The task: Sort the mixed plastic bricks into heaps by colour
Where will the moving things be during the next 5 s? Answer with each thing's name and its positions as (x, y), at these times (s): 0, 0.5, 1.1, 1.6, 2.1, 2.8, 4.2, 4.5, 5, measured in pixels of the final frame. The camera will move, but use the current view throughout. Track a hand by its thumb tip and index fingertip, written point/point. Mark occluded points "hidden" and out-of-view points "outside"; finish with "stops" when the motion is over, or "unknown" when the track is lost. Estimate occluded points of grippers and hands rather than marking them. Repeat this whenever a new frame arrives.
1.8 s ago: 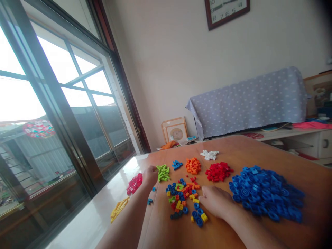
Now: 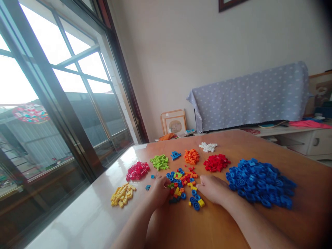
left hand: (168, 190)/(170, 187) (162, 172)/(162, 171) (157, 160)/(155, 156) (164, 170)/(164, 168) (168, 188)/(170, 188) (167, 187)/(169, 185) (159, 159)/(158, 158) (160, 168)/(160, 166) (175, 182)/(176, 184)

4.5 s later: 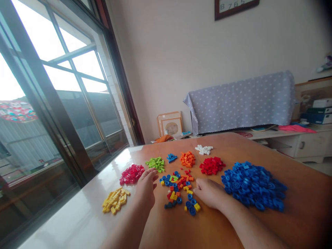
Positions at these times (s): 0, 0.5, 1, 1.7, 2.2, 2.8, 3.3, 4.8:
left hand: (155, 172)/(156, 170) (171, 186)/(172, 188) (175, 199)/(178, 198) (170, 197)/(176, 198) (169, 196)/(174, 198) (179, 197)/(180, 194) (135, 189)/(136, 187) (129, 169)/(133, 175)
right hand: (196, 189)/(200, 192) (194, 191)/(194, 194) (189, 193)/(192, 197) (193, 194)/(193, 196) (200, 211)/(199, 207) (177, 201)/(177, 200) (182, 192)/(182, 191) (183, 189)/(184, 193)

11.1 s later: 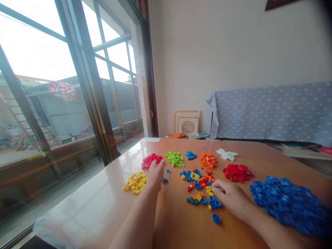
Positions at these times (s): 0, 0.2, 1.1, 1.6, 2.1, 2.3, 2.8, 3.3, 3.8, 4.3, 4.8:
left hand: (166, 160)/(165, 162) (173, 165)/(172, 162) (189, 175)/(190, 172) (192, 177)/(196, 172) (193, 172)/(194, 170) (186, 162)/(186, 163) (176, 161)/(176, 160) unknown
right hand: (214, 188)/(215, 194) (216, 187)/(216, 192) (222, 187)/(221, 191) (222, 187)/(220, 189) (223, 187)/(220, 189) (222, 187)/(220, 189) stops

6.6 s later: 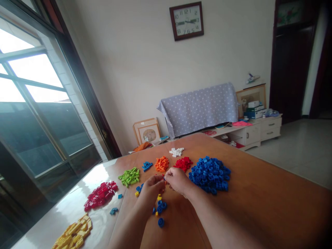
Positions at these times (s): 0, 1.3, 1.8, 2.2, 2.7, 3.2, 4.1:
pile of mixed-colour bricks: (159, 204) (159, 204) (159, 204) (159, 204) (159, 204) (159, 204) (158, 192)
left hand: (167, 180)/(165, 179) (130, 186)/(132, 189) (129, 187)/(131, 190) (130, 188)/(132, 191) (131, 189)/(132, 193) (126, 193)/(129, 189) unknown
right hand: (167, 176)/(166, 178) (197, 175)/(199, 179) (213, 196)/(212, 195) (211, 194)/(210, 193) (194, 195)/(195, 197) (157, 195)/(155, 196) (127, 214)/(131, 202)

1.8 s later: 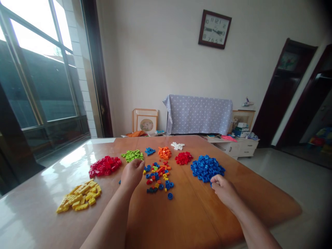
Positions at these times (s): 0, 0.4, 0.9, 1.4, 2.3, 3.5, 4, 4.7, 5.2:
pile of mixed-colour bricks: (159, 177) (159, 177) (159, 177) (159, 177) (161, 174) (160, 185) (157, 192) (163, 193) (164, 196)
left hand: (145, 162)/(144, 166) (145, 163)/(144, 167) (145, 165)/(144, 169) (137, 168)/(139, 165) unknown
right hand: (213, 184)/(211, 183) (212, 182)/(210, 181) (200, 180)/(200, 182) (169, 174)/(166, 175) (140, 184)/(141, 176) (154, 166)/(153, 168) (146, 186)/(145, 178) (165, 170)/(162, 166) (166, 177)/(159, 171)

